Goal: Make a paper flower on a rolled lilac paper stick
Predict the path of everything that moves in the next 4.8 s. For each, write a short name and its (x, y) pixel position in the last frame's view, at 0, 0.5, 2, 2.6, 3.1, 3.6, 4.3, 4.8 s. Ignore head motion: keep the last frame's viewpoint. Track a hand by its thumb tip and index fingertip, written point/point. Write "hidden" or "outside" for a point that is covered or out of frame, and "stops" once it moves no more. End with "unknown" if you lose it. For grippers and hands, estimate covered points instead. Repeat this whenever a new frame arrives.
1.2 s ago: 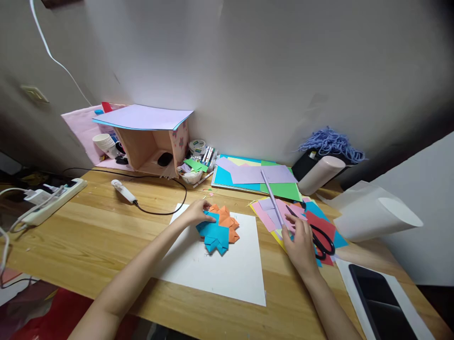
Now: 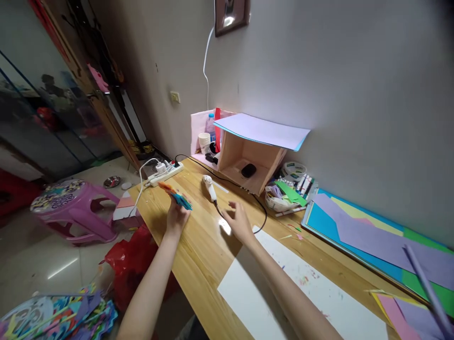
layered paper flower: (176, 196) (189, 198) (201, 206) (197, 205) (195, 202) (192, 200) (201, 204) (203, 206)
white hot glue gun: (209, 188) (225, 182) (220, 201) (217, 203) (214, 207) (213, 208) (222, 200) (221, 201)
left hand: (176, 193)/(185, 193) (180, 197)/(182, 201) (197, 204)/(193, 202) (193, 202)/(191, 201) (190, 201)/(187, 199) (187, 201)/(184, 198) (195, 202)/(193, 199) (198, 203)/(196, 200)
right hand: (224, 211)/(228, 204) (222, 190)/(221, 190) (216, 212)/(212, 210) (214, 216)/(212, 216) (214, 220)/(214, 224) (215, 223)/(216, 229) (217, 210)/(215, 215) unknown

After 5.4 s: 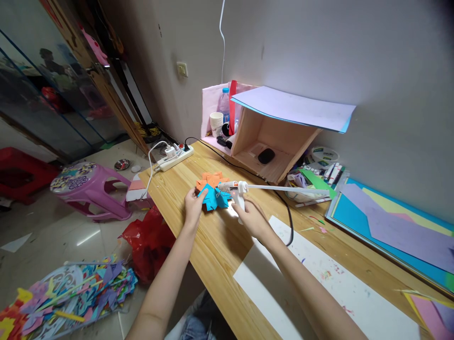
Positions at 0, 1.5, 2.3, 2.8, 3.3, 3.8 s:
layered paper flower: (213, 191) (206, 187) (199, 207) (261, 216) (349, 225) (338, 221)
white hot glue gun: (238, 191) (232, 198) (219, 167) (223, 166) stops
left hand: (208, 189)/(205, 187) (201, 188)/(198, 185) (190, 212)/(189, 204) (252, 220)/(255, 210) (335, 230)/(339, 223) (334, 227)/(324, 217)
right hand: (234, 202)/(234, 211) (234, 214)/(237, 220) (218, 173)/(218, 172) (333, 217)/(323, 214) outside outside

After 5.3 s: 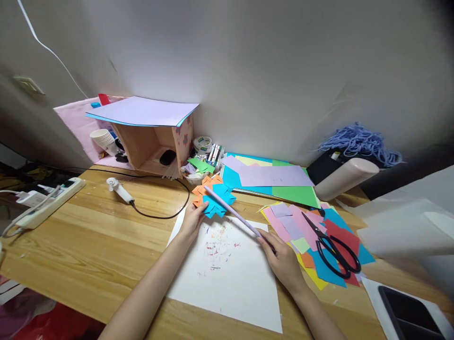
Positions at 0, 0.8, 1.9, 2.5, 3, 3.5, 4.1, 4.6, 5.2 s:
layered paper flower: (214, 196) (215, 198) (215, 199) (212, 203) (212, 204) (223, 209) (225, 211) (225, 215) (228, 212)
rolled lilac paper stick: (233, 212) (232, 212) (232, 213) (230, 216) (231, 217) (239, 222) (242, 224) (243, 226) (264, 232)
left hand: (210, 203)/(206, 197) (211, 203)/(207, 198) (209, 205)/(206, 200) (203, 196)/(204, 196) (206, 199)/(204, 199) (213, 205)/(211, 206) (218, 206)/(213, 210) (220, 212)/(219, 215) (219, 214)/(217, 214)
right hand: (262, 240)/(255, 231) (261, 240)/(254, 230) (263, 240)/(255, 230) (262, 242)/(255, 232) (264, 241)/(257, 230) (237, 223)/(233, 216) (238, 222)/(235, 221) (240, 224)/(238, 225) (247, 229)/(250, 233)

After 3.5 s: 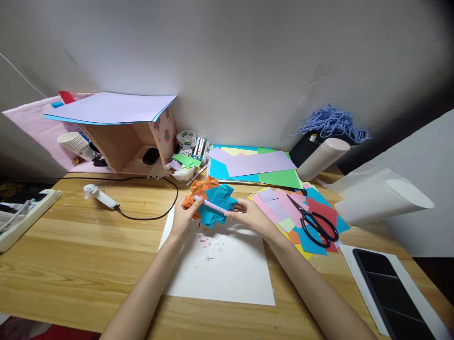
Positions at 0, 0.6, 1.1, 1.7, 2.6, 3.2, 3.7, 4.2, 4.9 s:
layered paper flower: (211, 202) (213, 204) (214, 208) (216, 205) (216, 205) (216, 204) (217, 206) (219, 208) (218, 211)
rolled lilac paper stick: (227, 212) (229, 214) (231, 216) (249, 219) (249, 218) (253, 213) (254, 215) (253, 216) (249, 220)
left hand: (200, 199)/(199, 201) (205, 200)/(201, 205) (208, 206)/(208, 209) (206, 208)/(206, 208) (207, 206)/(202, 212) (211, 204)/(207, 213) (214, 206)/(211, 213) (214, 205)/(209, 215) (213, 207)/(208, 216)
right hand: (225, 214)/(221, 208) (226, 213)/(224, 213) (228, 214)/(227, 216) (235, 219)/(239, 222) (235, 216)/(238, 222) (226, 211)/(225, 204) (235, 203)/(233, 206) (239, 196)/(242, 200) (211, 176)/(216, 177)

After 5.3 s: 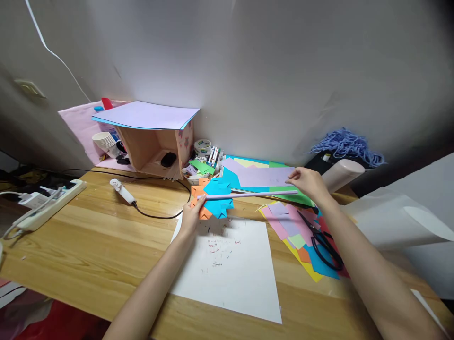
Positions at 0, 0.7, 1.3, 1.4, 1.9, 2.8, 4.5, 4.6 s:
layered paper flower: (211, 197) (214, 193) (210, 194) (208, 193) (212, 195) (216, 209) (215, 217) (215, 219)
rolled lilac paper stick: (250, 195) (244, 183) (238, 181) (237, 178) (265, 189) (288, 256) (240, 251) (238, 251)
left hand: (206, 197)/(207, 199) (205, 198)/(207, 201) (203, 198)/(203, 197) (201, 196)/(201, 194) (201, 196)/(201, 196) (206, 204)/(212, 201) (205, 209)/(207, 212) (205, 210)/(207, 213)
right hand: (285, 180)/(291, 180) (215, 216)/(213, 221) (254, 216)/(256, 229) (244, 225)/(256, 237) (258, 207)/(253, 209) (255, 196)/(252, 199) (216, 151)/(220, 153) (219, 147)/(222, 150)

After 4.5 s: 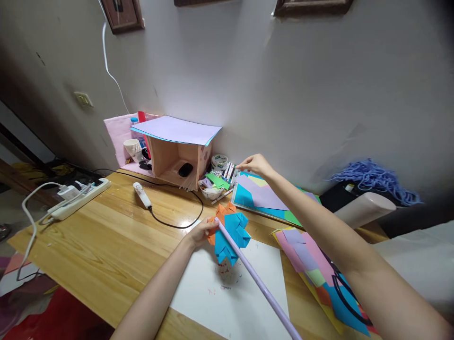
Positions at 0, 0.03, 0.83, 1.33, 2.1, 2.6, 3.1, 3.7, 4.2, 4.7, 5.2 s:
layered paper flower: (228, 233) (229, 235) (230, 239) (231, 239) (232, 240) (230, 236) (230, 233) (235, 240) (235, 241) (228, 214) (223, 213)
rolled lilac paper stick: (254, 275) (251, 275) (247, 274) (247, 274) (247, 276) (251, 273) (256, 280) (254, 286) (257, 289) (267, 236) (267, 219)
left hand: (219, 223)/(221, 227) (220, 224)/(221, 228) (222, 227)/(218, 230) (222, 227)/(220, 229) (223, 228)/(220, 232) (222, 224)/(221, 229) (222, 222)/(223, 225) (226, 229)/(227, 232) (227, 228)/(223, 230) (219, 216)/(216, 217) (221, 223)/(220, 207)
right hand: (236, 167)/(239, 169) (238, 164)/(240, 167) (219, 173)/(218, 180) (223, 173)/(220, 178) (224, 179)/(227, 187) (229, 187)/(233, 194) (316, 181)/(303, 189) (248, 219)/(254, 229) (275, 199)/(281, 221) (275, 240)/(276, 246) (277, 221)/(273, 221)

